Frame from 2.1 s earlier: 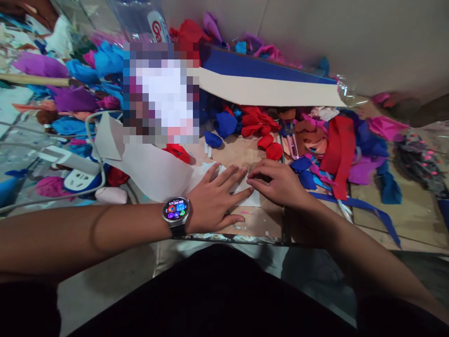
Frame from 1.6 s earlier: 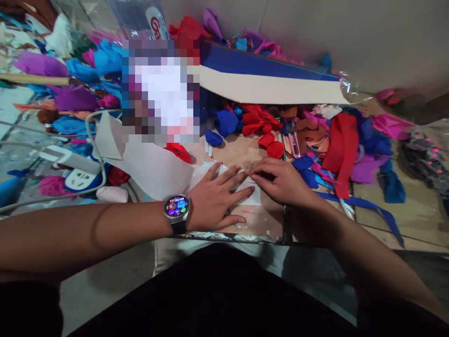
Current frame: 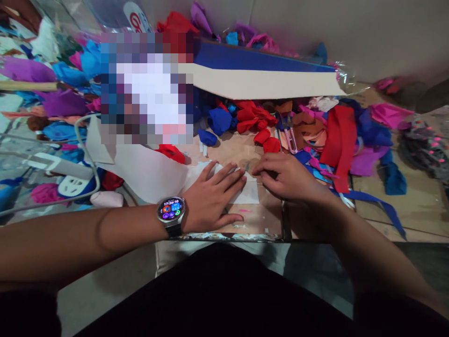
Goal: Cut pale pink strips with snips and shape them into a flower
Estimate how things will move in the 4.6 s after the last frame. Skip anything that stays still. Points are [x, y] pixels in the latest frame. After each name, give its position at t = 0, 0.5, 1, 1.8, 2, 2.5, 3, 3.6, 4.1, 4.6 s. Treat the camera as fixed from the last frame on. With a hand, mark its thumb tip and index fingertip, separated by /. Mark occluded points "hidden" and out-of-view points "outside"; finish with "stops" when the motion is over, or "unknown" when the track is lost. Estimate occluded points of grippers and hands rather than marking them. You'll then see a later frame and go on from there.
left hand: [244, 219]/[249, 179] [244, 218]/[247, 180] [243, 217]/[247, 179] [243, 217]/[247, 179] [243, 217]/[247, 179] [243, 216]/[246, 179] [243, 217]/[248, 178] [244, 216]/[242, 172] stops
right hand: [262, 174]/[253, 176] [251, 174]/[248, 172] [251, 175]/[247, 175] [249, 176]/[245, 174] [249, 178]/[245, 175] [247, 183]/[244, 177] [252, 179]/[241, 177] stops

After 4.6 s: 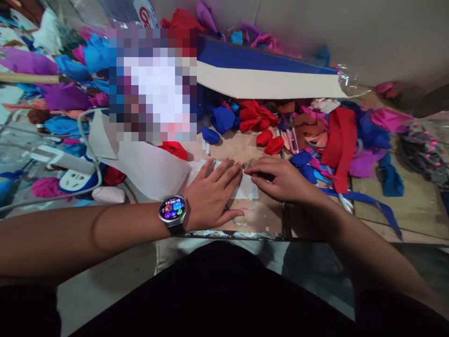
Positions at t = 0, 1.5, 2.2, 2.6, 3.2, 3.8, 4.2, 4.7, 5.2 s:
folded pale pink paper sheet: [264, 84] [264, 84] [264, 84] [266, 81] [287, 150] [273, 166] [272, 166] [250, 189] [249, 191]
left hand: [244, 212]/[244, 173] [245, 214]/[245, 172] [245, 208]/[239, 167] [247, 209]/[244, 163] [229, 177]/[251, 167] [245, 208]/[248, 167] [243, 189]/[254, 175] [244, 186]/[245, 161] [246, 185]/[246, 163]
right hand: [252, 178]/[243, 175] [261, 185]/[246, 186] [266, 161]/[256, 165] [231, 109]/[226, 107] [339, 91]/[333, 106] [299, 132]/[311, 123] [290, 126]/[297, 108] [251, 150]/[250, 137] [253, 149]/[252, 149]

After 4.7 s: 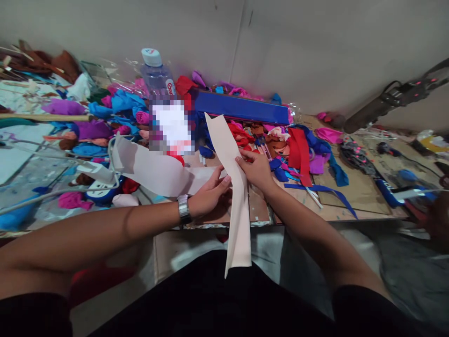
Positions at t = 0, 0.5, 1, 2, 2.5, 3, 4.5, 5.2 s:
folded pale pink paper sheet: [239, 183] [239, 184] [238, 184] [238, 185] [241, 184] [240, 182] [239, 159] [245, 163]
left hand: [234, 176]/[233, 165] [235, 175]/[234, 166] [235, 177]/[232, 164] [236, 178]/[232, 162] [238, 186]/[235, 161] [239, 185]/[230, 173] [234, 179]/[229, 170] [227, 173]/[223, 165]
right hand: [237, 158]/[235, 150] [238, 157]/[238, 158] [238, 160]/[234, 157] [239, 158]/[239, 152] [241, 154]/[242, 144] [247, 152]/[247, 141] [248, 134]/[248, 129] [259, 148]/[257, 134]

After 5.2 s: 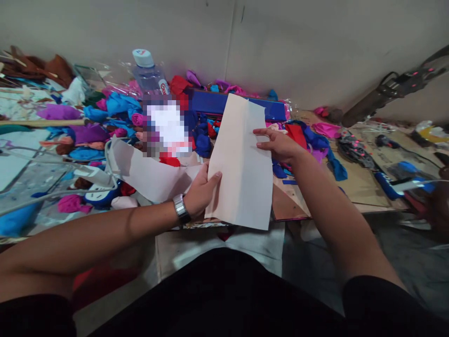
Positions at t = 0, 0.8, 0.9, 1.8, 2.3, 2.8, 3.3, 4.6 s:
folded pale pink paper sheet: [242, 161] [230, 152] [230, 152] [232, 148] stops
pink thread snips: hidden hidden hidden [263, 231] [255, 242] [255, 235] [254, 240] [257, 236]
left hand: [224, 172]/[221, 164] [227, 183]/[220, 156] [228, 184]/[226, 163] [230, 187]/[231, 172] [231, 188]/[231, 171] [231, 190]/[231, 171] [230, 190]/[231, 172] [235, 194]/[234, 176]
right hand: [256, 145]/[253, 131] [268, 131]/[267, 129] [265, 141]/[267, 141] [270, 250]/[251, 221] [257, 249]/[244, 222] [256, 231]/[243, 225] [256, 237]/[244, 231] [259, 233]/[245, 228]

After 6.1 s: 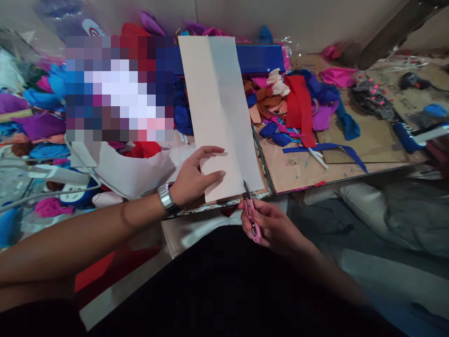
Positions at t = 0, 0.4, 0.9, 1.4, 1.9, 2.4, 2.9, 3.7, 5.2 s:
folded pale pink paper sheet: [218, 116] [218, 116] [218, 117] [218, 116] [219, 117] [219, 118] [219, 118] [213, 89] [218, 110]
pink thread snips: [252, 215] [253, 216] [253, 215] [253, 216] [252, 207] [251, 207] [251, 208] [173, 130] [253, 213]
left hand: [226, 173]/[223, 153] [226, 173]/[223, 152] [226, 173]/[223, 152] [225, 173]/[222, 151] [226, 174]/[223, 153] [226, 173]/[223, 153] [226, 173]/[223, 153] [223, 169]/[223, 154] [224, 170]/[218, 145]
right hand: [251, 212]/[240, 208] [252, 212]/[240, 208] [252, 212]/[241, 209] [253, 213]/[240, 209] [252, 205]/[240, 203] [252, 204]/[239, 203] [251, 205]/[240, 203] [183, 135]/[161, 115] [255, 214]/[240, 210]

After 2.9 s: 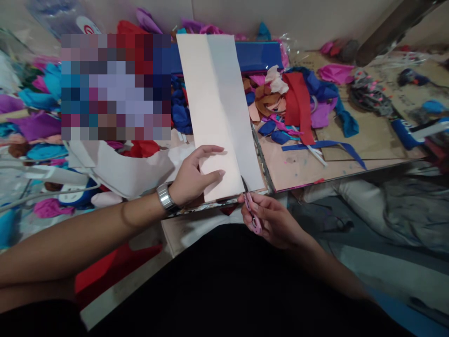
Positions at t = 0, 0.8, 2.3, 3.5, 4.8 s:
folded pale pink paper sheet: [217, 116] [211, 87] [217, 108] [220, 113] [221, 115]
pink thread snips: [250, 206] [171, 129] [252, 211] [247, 199] [247, 195]
left hand: [225, 172]/[222, 152] [223, 167]/[221, 152] [223, 169]/[217, 143] [227, 172]/[221, 144] [227, 174]/[223, 146]
right hand: [250, 203]/[239, 202] [181, 134]/[159, 114] [255, 212]/[239, 208] [244, 199]/[238, 202] [246, 194]/[244, 203]

